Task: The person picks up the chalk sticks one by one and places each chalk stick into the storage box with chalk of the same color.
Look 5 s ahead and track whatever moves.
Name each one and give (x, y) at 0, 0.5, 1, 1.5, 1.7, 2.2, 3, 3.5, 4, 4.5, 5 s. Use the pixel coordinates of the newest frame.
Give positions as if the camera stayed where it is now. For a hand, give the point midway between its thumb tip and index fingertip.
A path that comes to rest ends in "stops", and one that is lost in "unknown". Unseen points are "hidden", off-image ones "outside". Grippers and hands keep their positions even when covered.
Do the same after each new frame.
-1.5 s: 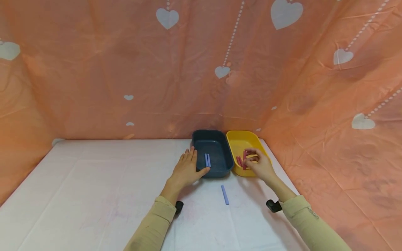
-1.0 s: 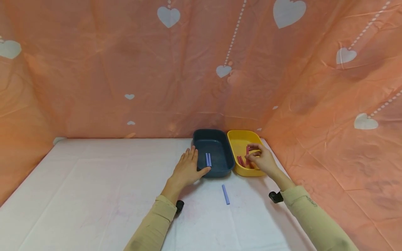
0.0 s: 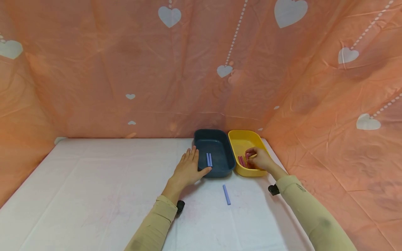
right hand: (244, 158) (243, 159) (242, 159) (243, 158) (243, 157) (244, 156) (236, 167) (230, 179) (223, 188) (221, 191) (220, 191)

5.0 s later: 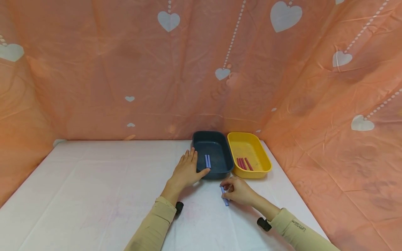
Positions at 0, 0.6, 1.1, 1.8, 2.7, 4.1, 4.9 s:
blue chalk stick: (225, 196) (225, 196) (225, 195) (225, 184) (219, 168) (205, 158) (202, 158)
right hand: (219, 192) (219, 191) (220, 190) (222, 179) (216, 163) (203, 151) (200, 151)

